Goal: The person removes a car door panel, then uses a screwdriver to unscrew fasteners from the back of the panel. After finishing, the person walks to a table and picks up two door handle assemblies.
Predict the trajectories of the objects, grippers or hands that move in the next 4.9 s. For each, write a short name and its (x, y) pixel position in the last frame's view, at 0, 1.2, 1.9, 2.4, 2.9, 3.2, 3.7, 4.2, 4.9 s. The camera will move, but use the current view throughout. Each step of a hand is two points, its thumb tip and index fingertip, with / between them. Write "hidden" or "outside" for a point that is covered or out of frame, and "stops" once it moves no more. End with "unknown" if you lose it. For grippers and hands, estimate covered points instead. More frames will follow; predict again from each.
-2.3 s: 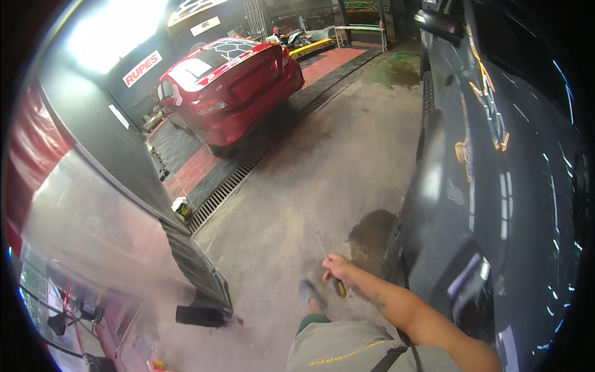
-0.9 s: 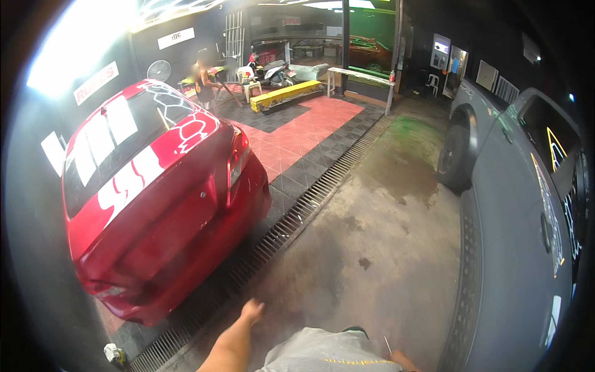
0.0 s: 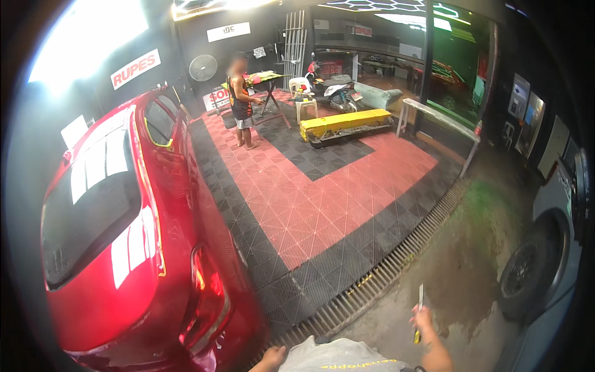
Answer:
yellow and black screwdriver: (419, 314) (312, 164) (247, 132) (231, 125) (223, 115) (215, 105) (223, 102) (234, 92) (254, 84)
left hand: (286, 349)/(284, 353) (249, 208)/(246, 212) (217, 173)/(217, 176) (199, 132)/(199, 133) (198, 119)/(198, 121) (196, 111)/(196, 112) (204, 96)/(204, 97) (205, 110)/(205, 111) (237, 84)/(237, 85)
right hand: (416, 310)/(415, 313) (307, 165)/(313, 168) (244, 132)/(244, 135) (229, 125)/(231, 127) (219, 115)/(222, 117) (212, 105)/(214, 106) (221, 102)/(222, 104) (232, 91)/(233, 93) (247, 95)/(247, 97)

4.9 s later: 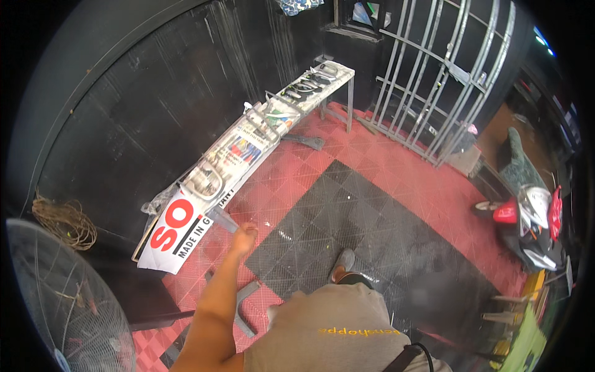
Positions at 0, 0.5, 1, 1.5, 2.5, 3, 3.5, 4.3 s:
yellow and black screwdriver: (405, 260) (409, 167) (382, 119) (355, 78) (328, 90) (313, 97) (315, 96) hidden
left hand: (256, 231)/(256, 231) (286, 179)/(287, 180) (285, 101)/(281, 105) (295, 103)/(280, 107) (292, 104)/(284, 110) (296, 106)/(290, 108) (295, 108)/(289, 110) (295, 103)/(290, 104)
right hand: (387, 328)/(386, 332) (402, 167)/(404, 169) (374, 121)/(377, 122) (351, 81)/(351, 81) (322, 79)/(323, 79) (315, 93)/(314, 94) (315, 93)/(314, 94) (321, 90)/(321, 88)

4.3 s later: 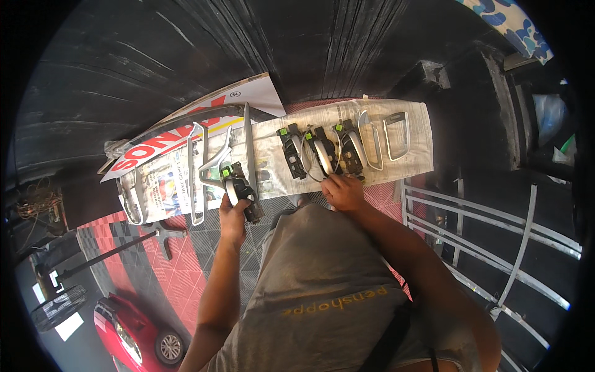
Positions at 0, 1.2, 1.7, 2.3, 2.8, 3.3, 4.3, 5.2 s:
yellow and black screwdriver: hidden hidden (392, 163) (340, 166) (342, 171) (336, 169) (331, 171) (372, 141)
black and chrome door handle assembly: (241, 192) (253, 187) (268, 179) (288, 166) (302, 161) (288, 160) (286, 166) (280, 209)
black and chrome door handle assembly: (293, 151) (293, 151) (293, 151) (293, 151) (293, 151) (293, 151) (283, 144) (264, 187)
black and chrome door handle assembly: (322, 152) (322, 152) (322, 152) (322, 151) (324, 153) (314, 150) (308, 154) (300, 198)
thin wire loop: (322, 156) (409, 148) (414, 147) (404, 145) stops
left hand: (247, 202)/(243, 191) (256, 197)/(251, 186) (271, 185)/(268, 178) (289, 163)/(289, 160) (305, 155)/(306, 152) (291, 159)/(296, 155) (297, 167)/(297, 165) (294, 209)/(291, 204)
right hand: (326, 188)/(328, 187) (405, 173)/(407, 172) (386, 167)/(391, 160) (323, 171)/(331, 169) (324, 172)/(326, 168) (315, 172)/(316, 167) (312, 180)/(311, 170) (358, 147)/(366, 146)

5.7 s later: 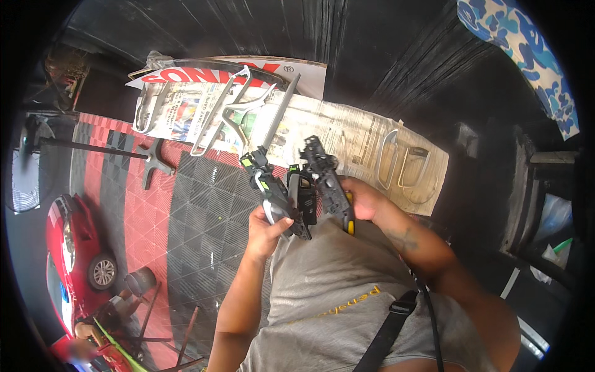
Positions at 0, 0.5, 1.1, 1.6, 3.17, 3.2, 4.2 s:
yellow and black screwdriver: (349, 209) (286, 201) (162, 250) (113, 230) (63, 281) (63, 282) (93, 330)
black and chrome door handle assembly: (282, 205) (243, 236) (145, 290) (113, 283) (81, 290) (81, 291) (110, 343)
black and chrome door handle assembly: (261, 174) (213, 204) (125, 277) (104, 284) (82, 297) (83, 298) (112, 349)
black and chrome door handle assembly: (302, 193) (245, 205) (148, 245) (109, 232) (65, 284) (66, 286) (96, 335)
black and chrome door handle assembly: (326, 179) (263, 187) (145, 217) (103, 214) (61, 278) (61, 280) (92, 332)
left hand: (292, 219)/(287, 205) (258, 257)/(251, 243) (147, 295)/(145, 278) (112, 282)/(113, 279) (80, 288)/(81, 290) (80, 289)/(82, 291) (108, 340)/(110, 342)
right hand: (336, 181)/(330, 188) (269, 194)/(262, 199) (144, 216)/(144, 225) (101, 213)/(104, 219) (59, 277)/(62, 280) (59, 279)/(63, 282) (91, 332)/(94, 332)

